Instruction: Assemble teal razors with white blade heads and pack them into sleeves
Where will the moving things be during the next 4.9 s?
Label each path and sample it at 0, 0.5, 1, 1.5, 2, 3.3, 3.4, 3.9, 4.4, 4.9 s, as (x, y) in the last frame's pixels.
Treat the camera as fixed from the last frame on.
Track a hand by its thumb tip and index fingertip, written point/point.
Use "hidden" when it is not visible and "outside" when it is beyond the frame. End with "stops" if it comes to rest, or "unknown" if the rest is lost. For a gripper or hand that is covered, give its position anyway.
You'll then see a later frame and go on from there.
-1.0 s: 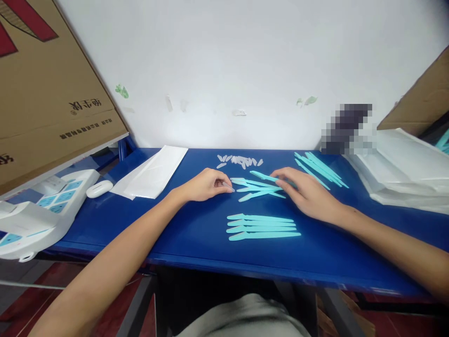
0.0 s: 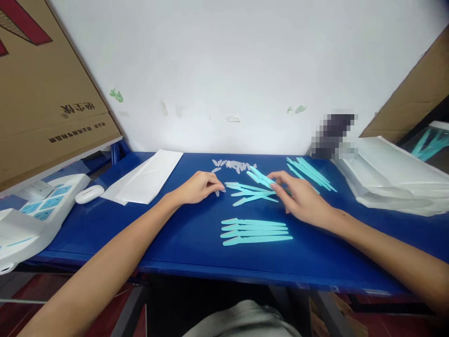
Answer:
bunch of teal razors: (264, 180) (267, 178) (264, 182) (262, 180) (262, 181) (263, 181) (263, 181) (262, 184) (261, 186) (265, 193)
translucent white blade head: (218, 192) (222, 191) (222, 189) (222, 189) (218, 193) (219, 182) (219, 182) (219, 180) (222, 182) (216, 185)
left hand: (226, 188)/(223, 196) (222, 191)/(225, 190) (221, 192)/(225, 187) (219, 190)/(222, 191) (216, 192)/(218, 195) (211, 181)/(219, 183) (212, 179)/(219, 179) (214, 180)/(223, 173) (218, 182)/(229, 178) (214, 187)/(218, 183)
right hand: (271, 186)/(266, 182) (273, 187)/(267, 181) (272, 191)/(263, 181) (273, 189)/(263, 179) (272, 190)/(261, 181) (273, 188)/(260, 178) (274, 188)/(260, 179) (273, 190)/(259, 180) (272, 191)/(258, 183) (271, 196)/(257, 189)

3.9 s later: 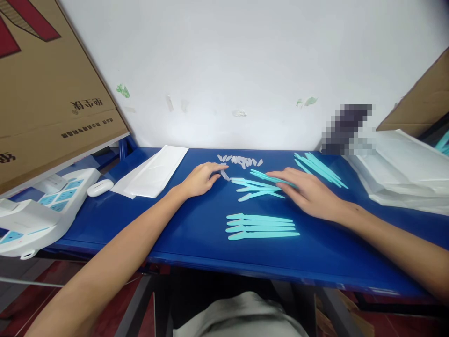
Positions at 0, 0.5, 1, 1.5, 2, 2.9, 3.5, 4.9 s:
bunch of teal razors: (269, 179) (268, 181) (271, 188) (271, 191) (269, 200) (265, 199) (262, 202) (260, 194)
translucent white blade head: (224, 175) (227, 177) (221, 180) (220, 180) (228, 194) (242, 200) (249, 201) hidden
left hand: (219, 175)/(228, 168) (223, 177)/(234, 173) (219, 182)/(223, 178) (217, 181)/(212, 186) (229, 198)/(229, 199) (240, 202)/(243, 203) (248, 202)/(252, 205) (217, 170)/(221, 169)
right hand: (280, 185)/(265, 175) (279, 186)/(264, 178) (277, 191)/(263, 184) (276, 194)/(262, 188) (278, 201)/(264, 200) (276, 199)/(261, 198) (271, 205)/(257, 202) (272, 199)/(267, 204)

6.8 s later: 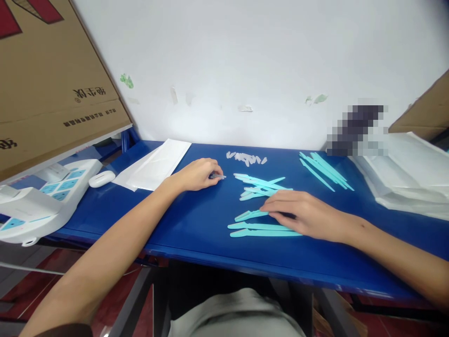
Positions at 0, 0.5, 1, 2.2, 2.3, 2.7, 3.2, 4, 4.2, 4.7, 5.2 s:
pair of teal razors: (262, 213) (266, 205) (267, 189) (274, 182) (274, 182) (274, 182) (273, 176) (280, 166) (277, 166) (274, 168) (269, 172)
translucent white blade head: (222, 177) (222, 167) (227, 176) (225, 184) (226, 185) (231, 177) (241, 170) (266, 178) (267, 178) (269, 177) (268, 183)
left hand: (219, 179)/(222, 179) (220, 172)/(226, 172) (221, 174)/(231, 174) (225, 180)/(213, 186) (227, 181)/(213, 187) (235, 178)/(212, 185) (236, 169)/(225, 185) (258, 184)/(248, 196) (256, 179)/(260, 186) (261, 181)/(266, 176) (268, 188)/(277, 186)
right hand: (272, 214)/(260, 214) (275, 206)/(267, 207) (282, 195)/(269, 203) (281, 190)/(279, 191) (280, 191)/(278, 191) (280, 190)/(278, 191) (282, 181)/(275, 178) (277, 178)/(277, 185) (278, 179)/(277, 186) (278, 179)/(277, 187) (273, 182)/(274, 189)

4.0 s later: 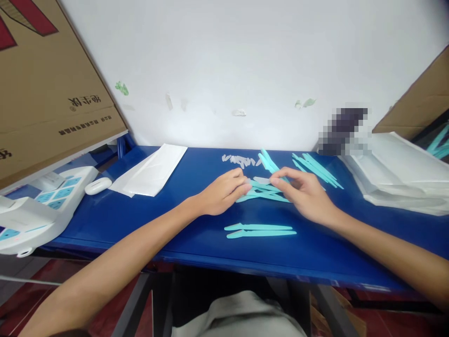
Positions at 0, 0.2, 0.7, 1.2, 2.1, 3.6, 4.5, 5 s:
pair of teal razors: (273, 168) (270, 168) (268, 170) (263, 174) (260, 189) (268, 173) (267, 187) (264, 189)
translucent white blade head: (260, 180) (261, 180) (263, 179) (262, 184) (266, 193) (257, 192) (254, 220) (251, 212)
left hand: (252, 186)/(244, 197) (250, 182)/(255, 188) (255, 183)/(260, 178) (262, 190)/(270, 187) (268, 201)/(265, 193) (261, 199)/(261, 192) (244, 196)/(242, 200) (247, 201)/(245, 205)
right hand: (270, 179)/(271, 186) (271, 180)/(271, 187) (271, 180)/(271, 188) (267, 183)/(268, 191) (264, 191)/(264, 200) (266, 190)/(269, 201) (262, 212)/(260, 213) (260, 212)/(259, 216)

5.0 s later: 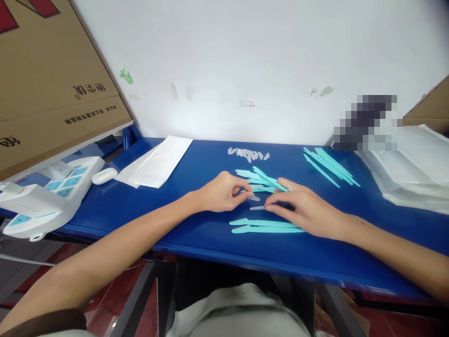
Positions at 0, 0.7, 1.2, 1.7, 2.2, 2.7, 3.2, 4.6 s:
pair of teal razors: (272, 183) (269, 182) (269, 183) (270, 192) (270, 195) (269, 198) (272, 201) (271, 196)
translucent white blade head: (257, 208) (256, 205) (258, 204) (249, 198) (250, 198) stops
left hand: (254, 196)/(251, 200) (252, 200)/(255, 206) (258, 207)/(255, 206) (249, 201)/(244, 201) stops
right hand: (267, 208)/(265, 211) (265, 206)/(265, 209) (264, 207)/(269, 209) (284, 200)/(270, 192) (282, 203)/(269, 199) (282, 202)/(267, 199) (283, 204)/(269, 202) (289, 198)/(268, 195)

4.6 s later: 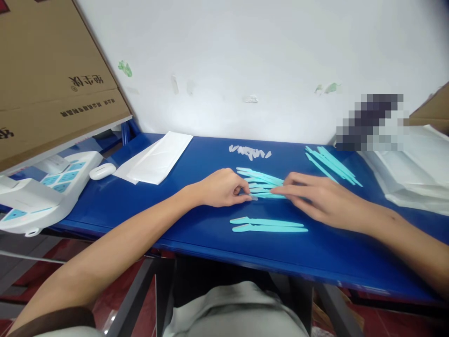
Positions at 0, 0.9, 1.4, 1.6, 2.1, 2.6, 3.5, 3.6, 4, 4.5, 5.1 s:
left hand: (252, 200)/(247, 201) (252, 200)/(249, 201) (255, 201)/(254, 205) (258, 197)/(257, 198) (239, 157)/(248, 151) (266, 156)/(271, 155) (250, 156)/(264, 163) (250, 157)/(264, 163) (246, 157)/(260, 164) (253, 160)/(259, 165) (252, 160)/(257, 165)
right hand: (291, 197)/(269, 194) (285, 200)/(267, 199) (276, 203)/(259, 202) (275, 198)/(261, 194) (281, 181)/(269, 176) (276, 180)/(275, 179) (273, 231)/(274, 222) (274, 228)/(277, 220) (276, 226)/(273, 222) (272, 223)/(271, 219) (273, 218)/(265, 224)

